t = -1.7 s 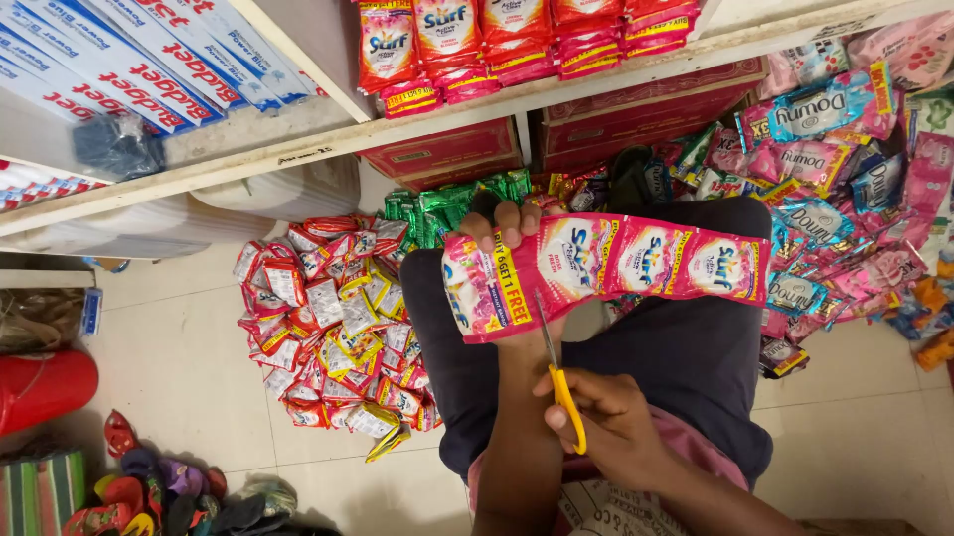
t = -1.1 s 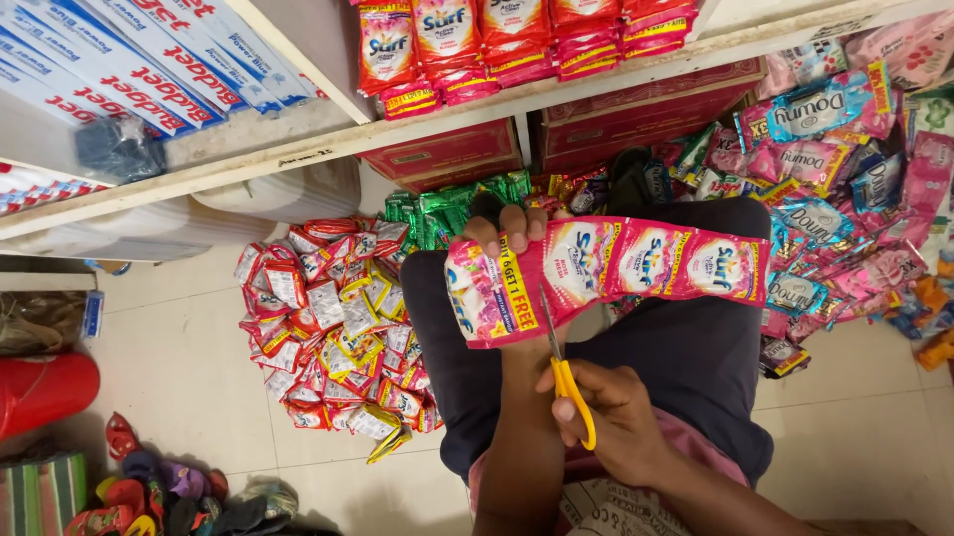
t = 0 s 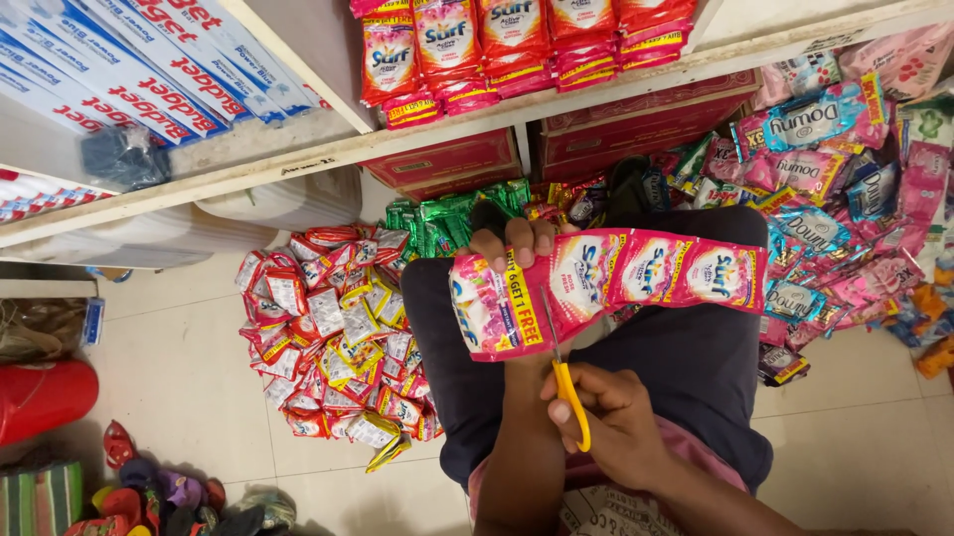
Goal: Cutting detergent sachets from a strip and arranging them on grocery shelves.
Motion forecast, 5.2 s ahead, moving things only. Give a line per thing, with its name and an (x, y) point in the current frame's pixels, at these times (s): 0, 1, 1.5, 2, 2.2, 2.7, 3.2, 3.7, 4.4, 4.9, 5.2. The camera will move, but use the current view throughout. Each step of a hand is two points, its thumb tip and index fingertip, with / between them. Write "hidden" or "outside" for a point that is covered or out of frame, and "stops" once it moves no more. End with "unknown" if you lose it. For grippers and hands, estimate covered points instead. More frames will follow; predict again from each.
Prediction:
yellow-handled scissors: (563, 380) (566, 361) (564, 350) (561, 344) (560, 343) (559, 336) (558, 331) (556, 326) (571, 333) (601, 248) (602, 247)
strip of pink Surf sachets: (626, 275) (627, 275) (626, 273) (626, 273) (626, 273) (626, 275) (643, 274) (652, 275) (659, 281) (728, 280) (728, 280)
pink Surf sachet: (496, 305) (499, 305) (500, 305) (499, 304) (499, 306) (495, 307) (497, 306) (496, 306) (501, 270) (531, 291) (565, 308)
left hand: (470, 252)/(501, 270) (473, 247)/(506, 267) (471, 247)/(505, 268) (471, 248)/(504, 269) (469, 252)/(503, 268) (474, 258)/(502, 271) (484, 264)/(503, 270) (484, 263)/(502, 272) (487, 226)/(501, 241) (557, 287)/(570, 286) (586, 328)/(600, 305)
right hand: (553, 403)/(545, 400) (555, 376)/(546, 381) (553, 365)/(547, 377) (553, 360)/(544, 379) (548, 361)/(544, 381) (546, 355)/(538, 367) (548, 353)/(533, 355) (547, 345)/(530, 347) (572, 334)/(542, 341) (598, 254)/(587, 237) (590, 268)/(596, 231)

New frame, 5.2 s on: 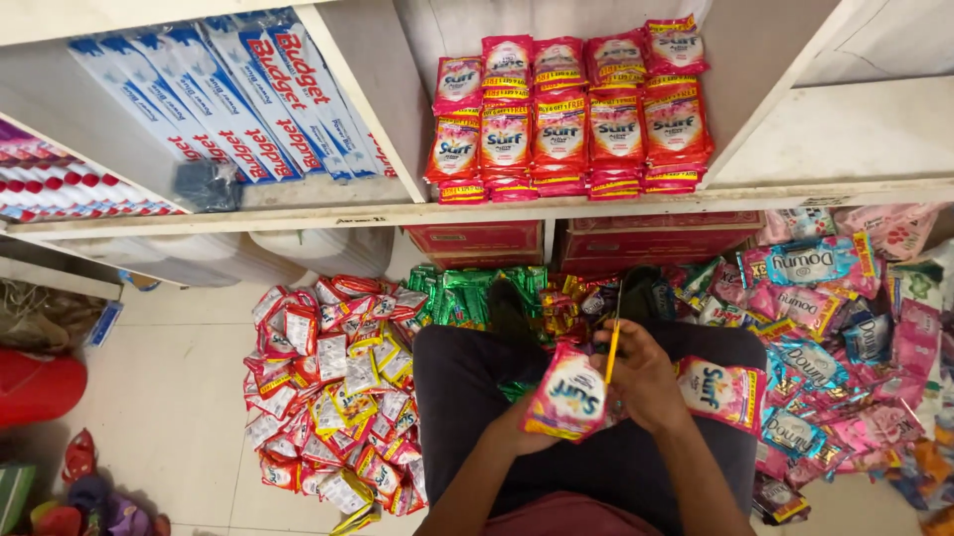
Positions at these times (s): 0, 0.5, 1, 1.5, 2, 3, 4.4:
yellow-handled scissors: (613, 342) (667, 325) (669, 354) (657, 356) (641, 345) hidden (750, 337)
strip of pink Surf sachets: (718, 393) (718, 393) (718, 393) (718, 393) (718, 393) (745, 394) (869, 465)
pink Surf sachet: (569, 393) (472, 206) (459, 161) (463, 161) (472, 139) (481, 143) (481, 143)
left hand: (587, 416)/(603, 397) (470, 196)/(459, 196) (447, 143)/(434, 134) (450, 151)/(451, 148) (465, 125)/(441, 129) (557, 365)/(571, 360) (600, 391)/(600, 348)
right hand: (600, 360)/(610, 327) (651, 343)/(672, 312) (657, 371)/(673, 339) (651, 378)/(665, 345) (638, 369)/(649, 332) (598, 383)/(593, 373) (702, 345)/(735, 300)

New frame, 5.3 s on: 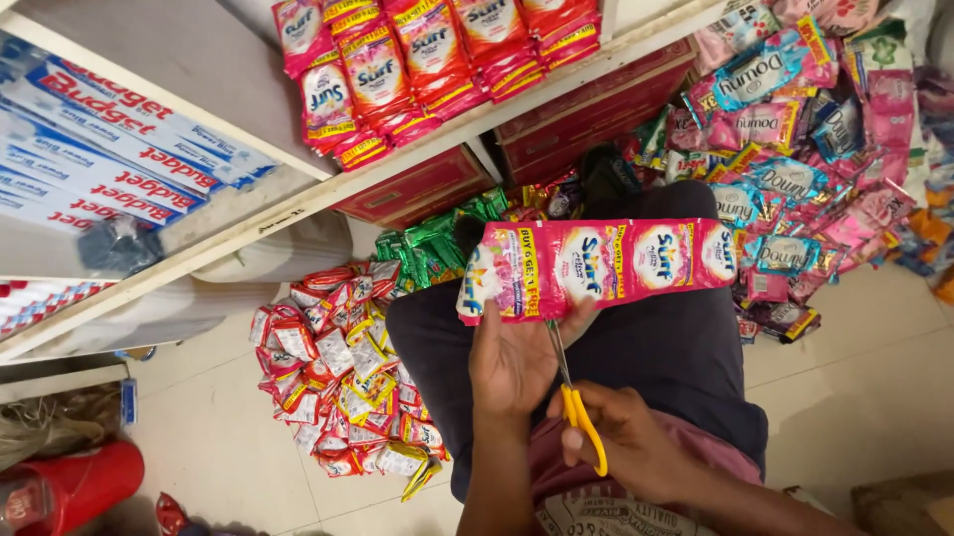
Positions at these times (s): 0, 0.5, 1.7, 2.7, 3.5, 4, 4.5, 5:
yellow-handled scissors: (575, 405) (558, 389) (551, 372) (552, 370) (555, 367) (553, 367) (554, 360) (557, 352)
right hand: (564, 435)/(555, 418) (549, 414)/(534, 404) (539, 391)/(532, 393) (541, 387)/(539, 397) (544, 378)/(538, 387) (538, 382)/(542, 398) (545, 372)/(537, 383) (550, 366)/(540, 378)

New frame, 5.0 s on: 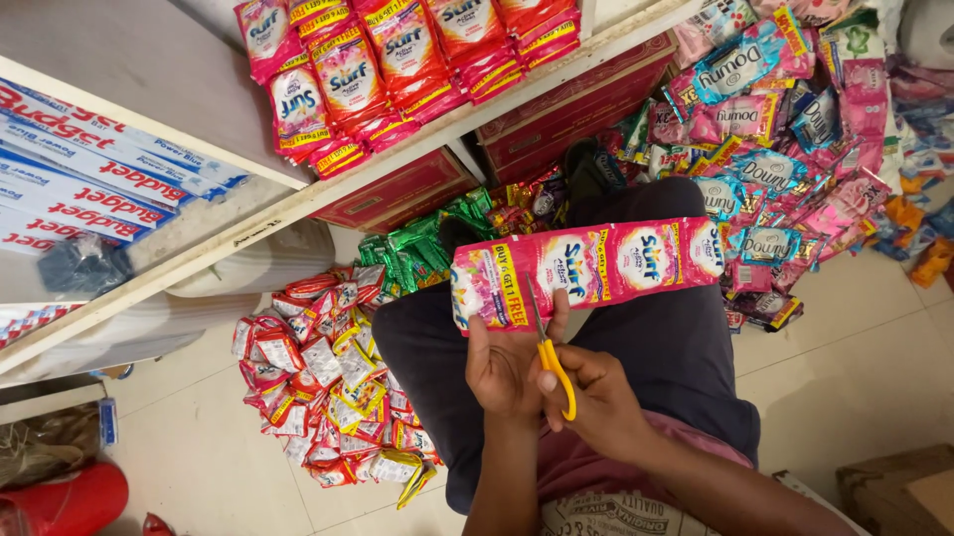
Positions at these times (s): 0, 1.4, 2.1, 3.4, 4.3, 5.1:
yellow-handled scissors: (550, 359) (550, 343) (549, 336) (571, 258) (571, 257) (559, 262)
strip of pink Surf sachets: (602, 265) (609, 269) (621, 265) (657, 275) stops
pink Surf sachet: (490, 286) (493, 293) (493, 297) (481, 313) (466, 86) outside
left hand: (467, 317)/(500, 271) (472, 323)/(508, 281) (469, 324)/(509, 285) (480, 307)/(492, 303) (459, 76)/(466, 74) outside
right hand: (544, 374)/(534, 385) (541, 359)/(537, 373) (540, 356)/(534, 363) (559, 273)/(572, 244) (562, 265)/(570, 254) (549, 270)/(562, 250)

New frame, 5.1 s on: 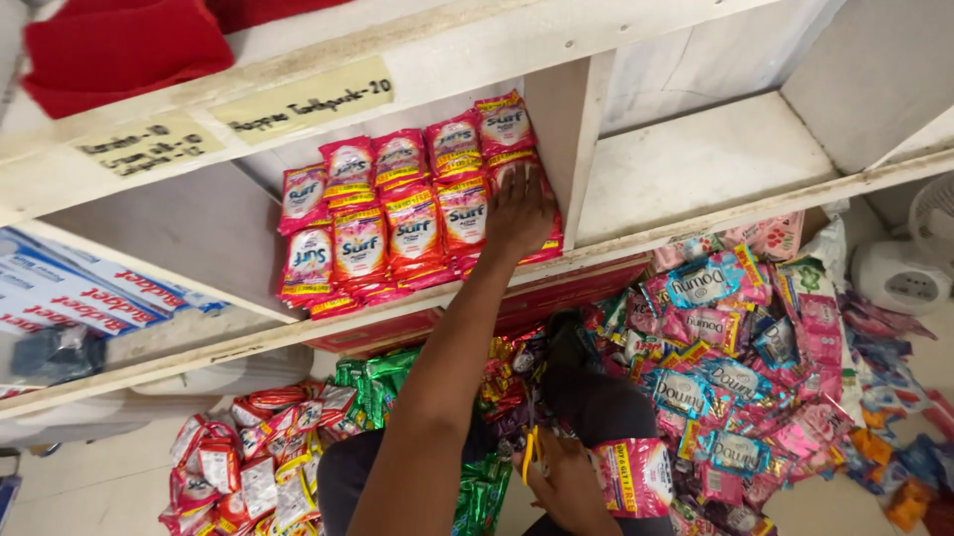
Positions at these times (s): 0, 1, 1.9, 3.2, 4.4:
yellow-handled scissors: (531, 450) (521, 421) (550, 453) outside outside
strip of pink Surf sachets: (629, 476) (579, 493) (520, 497) (547, 497) (548, 497)
pink Surf sachet: (516, 171) (497, 278) (497, 278) hidden hidden
left hand: (548, 195)/(529, 165) (514, 521)/(526, 528) (450, 502)/(485, 465) (431, 509)/(480, 462) (431, 513)/(481, 466)
right hand: (519, 458)/(535, 435) (522, 448)/(515, 418) (518, 473)/(538, 412) outside outside

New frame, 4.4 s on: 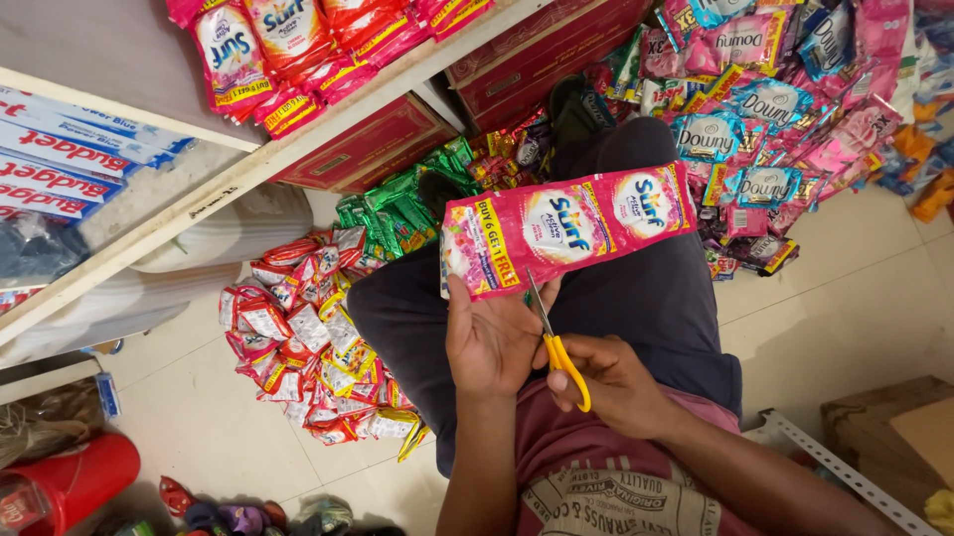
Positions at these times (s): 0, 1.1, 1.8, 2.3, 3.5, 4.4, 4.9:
yellow-handled scissors: (558, 353) (563, 350) (558, 349) (560, 340) (556, 330) (551, 322) (550, 323)
left hand: (444, 278)/(490, 226) (455, 292)/(513, 274) (449, 288)/(492, 237) (456, 290)/(502, 241) (456, 292)/(499, 242) stops
right hand: (553, 377)/(541, 371) (558, 366)/(544, 370) (552, 373)/(544, 373) (554, 360)/(544, 362) (549, 350)/(541, 354) (543, 339)/(534, 344) (541, 343)/(534, 347)

